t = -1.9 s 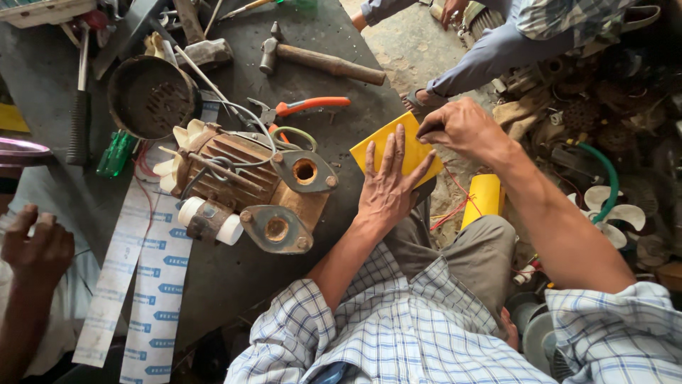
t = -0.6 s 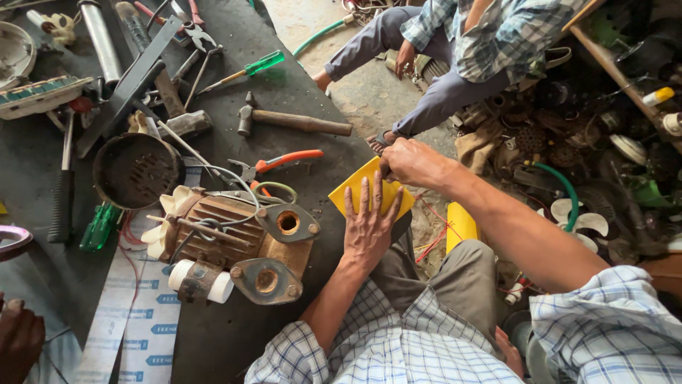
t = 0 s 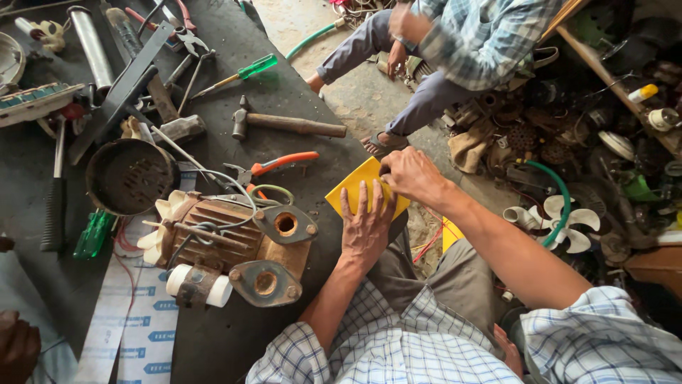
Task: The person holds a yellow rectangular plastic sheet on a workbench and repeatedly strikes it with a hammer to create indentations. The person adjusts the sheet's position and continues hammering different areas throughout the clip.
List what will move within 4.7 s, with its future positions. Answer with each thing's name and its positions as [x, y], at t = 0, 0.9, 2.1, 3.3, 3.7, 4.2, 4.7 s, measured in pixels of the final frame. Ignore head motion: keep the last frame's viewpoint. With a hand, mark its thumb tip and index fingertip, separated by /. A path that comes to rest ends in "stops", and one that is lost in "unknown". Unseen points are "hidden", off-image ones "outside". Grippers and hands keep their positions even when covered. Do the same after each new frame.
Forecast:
yellow plastic sheet: [368, 196] [367, 195] [367, 197] [363, 194] [363, 182] stops
small metal punch: [385, 170] [392, 175] [391, 164] [407, 180] [402, 169] [402, 172] [401, 175]
left hand: [385, 216]/[391, 190] [384, 215]/[391, 187] [385, 217]/[388, 191] [391, 208]/[365, 176] [394, 202]/[365, 170] [389, 203]/[362, 173] [391, 206]/[369, 170]
right hand: [382, 177]/[385, 171] [389, 179]/[386, 172] [382, 178]/[380, 168] [397, 194]/[398, 178] [390, 173]/[389, 163] [392, 181]/[383, 167] [391, 177]/[390, 163]

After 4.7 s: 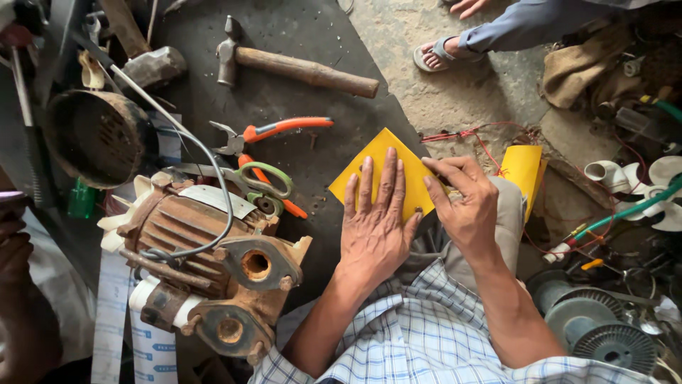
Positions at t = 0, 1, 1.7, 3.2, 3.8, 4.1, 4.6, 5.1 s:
wooden-handled hammer: [290, 68] [290, 68] [290, 68] [283, 65] [448, 101] [469, 108] [445, 192] [482, 162]
left hand: [419, 216]/[398, 164] [422, 217]/[403, 164] [418, 215]/[401, 165] [427, 218]/[405, 166] [426, 216]/[407, 165] [428, 219]/[409, 166] [428, 214]/[409, 164] [427, 213]/[423, 166]
right hand: [428, 179]/[430, 159] [428, 174]/[430, 161] [422, 206]/[421, 195] [334, 82]/[306, 57] [430, 170]/[440, 154] [436, 176]/[450, 164] [436, 201]/[454, 184] [477, 210]/[483, 201]

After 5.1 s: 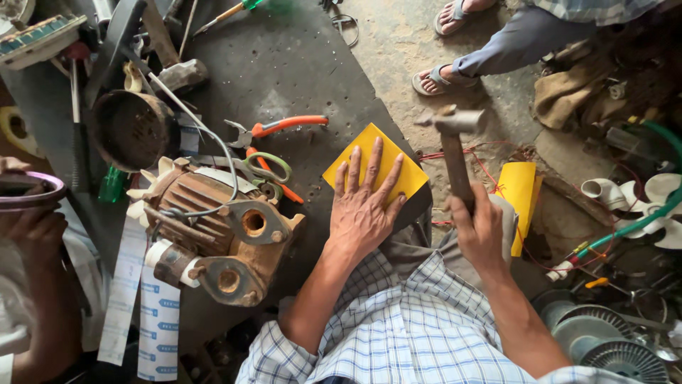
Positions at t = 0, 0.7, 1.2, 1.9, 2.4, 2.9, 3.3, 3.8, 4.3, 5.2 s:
wooden-handled hammer: [454, 158] [442, 182] [439, 179] [432, 180] [434, 178] [441, 172] [432, 176] stops

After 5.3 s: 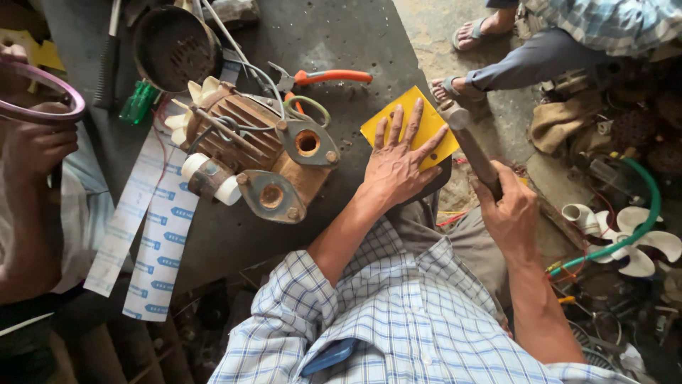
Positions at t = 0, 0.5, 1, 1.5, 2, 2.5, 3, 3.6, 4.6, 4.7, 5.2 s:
wooden-handled hammer: [471, 147] [466, 149] [466, 147] [464, 148] [472, 150] [475, 149] [470, 148] [343, 49] [355, 55] stops
small metal punch: hidden hidden hidden hidden hidden hidden hidden hidden [451, 98] [453, 109] [444, 116]
right hand: [471, 179]/[485, 163] [470, 179]/[484, 161] [470, 177]/[484, 161] [470, 180]/[484, 163] [469, 178]/[484, 161] [470, 176]/[484, 160] [470, 175]/[486, 158] [368, 72]/[356, 57] [439, 99]/[438, 89] [444, 113]/[442, 103] [442, 115]/[442, 115]

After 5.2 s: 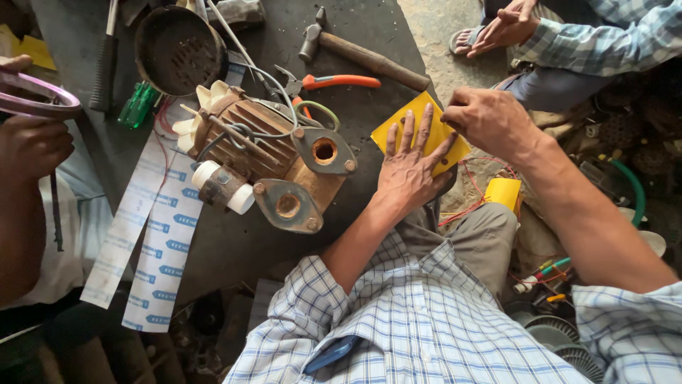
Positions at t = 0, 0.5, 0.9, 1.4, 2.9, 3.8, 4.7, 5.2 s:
yellow plastic sheet: [421, 140] [420, 140] [420, 139] [414, 142] [406, 149] [411, 143] stops
small metal punch: [451, 122] [447, 118] [445, 116] hidden hidden [455, 127] [463, 125] [468, 124]
left hand: [449, 175]/[456, 132] [449, 173]/[456, 128] [449, 175]/[451, 129] [448, 174]/[446, 133] [443, 175]/[440, 138] [448, 165]/[448, 129] [445, 166]/[436, 142] [444, 168]/[436, 139]
right hand: [449, 121]/[449, 120] [453, 117]/[441, 115] [447, 119]/[446, 117] [439, 117]/[440, 117] [429, 112]/[431, 112] [451, 126]/[446, 111] [455, 137]/[451, 118] [458, 123]/[459, 111]

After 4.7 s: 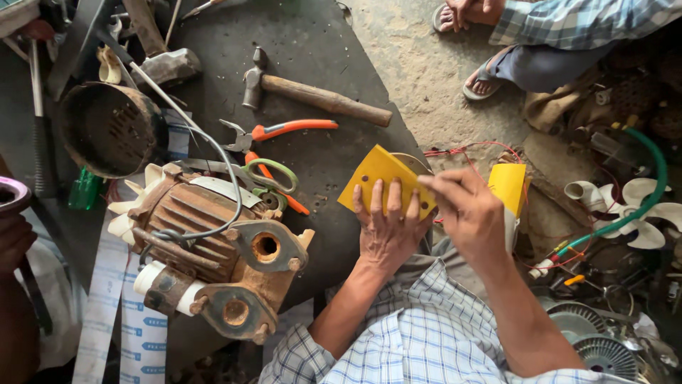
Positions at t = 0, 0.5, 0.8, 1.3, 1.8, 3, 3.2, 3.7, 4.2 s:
yellow plastic sheet: [387, 193] [389, 191] [388, 188] [394, 184] [391, 184] [390, 189] [387, 185] [389, 191] [402, 190]
wooden-handled hammer: [314, 98] [314, 98] [314, 98] [314, 98] [314, 98] [314, 98] [307, 95] [388, 65] [500, 191]
small metal punch: [440, 179] [445, 177] [428, 170] hidden hidden [394, 94] [333, 93] hidden hidden
left hand: [430, 212]/[416, 189] [429, 212]/[415, 187] [425, 211]/[421, 182] [428, 210]/[421, 179] [425, 210]/[421, 180] [427, 215]/[417, 172] [425, 210]/[412, 169] [424, 215]/[414, 166] [439, 214]/[410, 136]
right hand: [433, 193]/[424, 176] [435, 175]/[433, 163] [420, 170]/[417, 159] [420, 164]/[418, 157] [412, 153]/[416, 147] [376, 105]/[380, 88] [332, 112]/[327, 82] [399, 104]/[405, 67] [494, 224]/[511, 193]

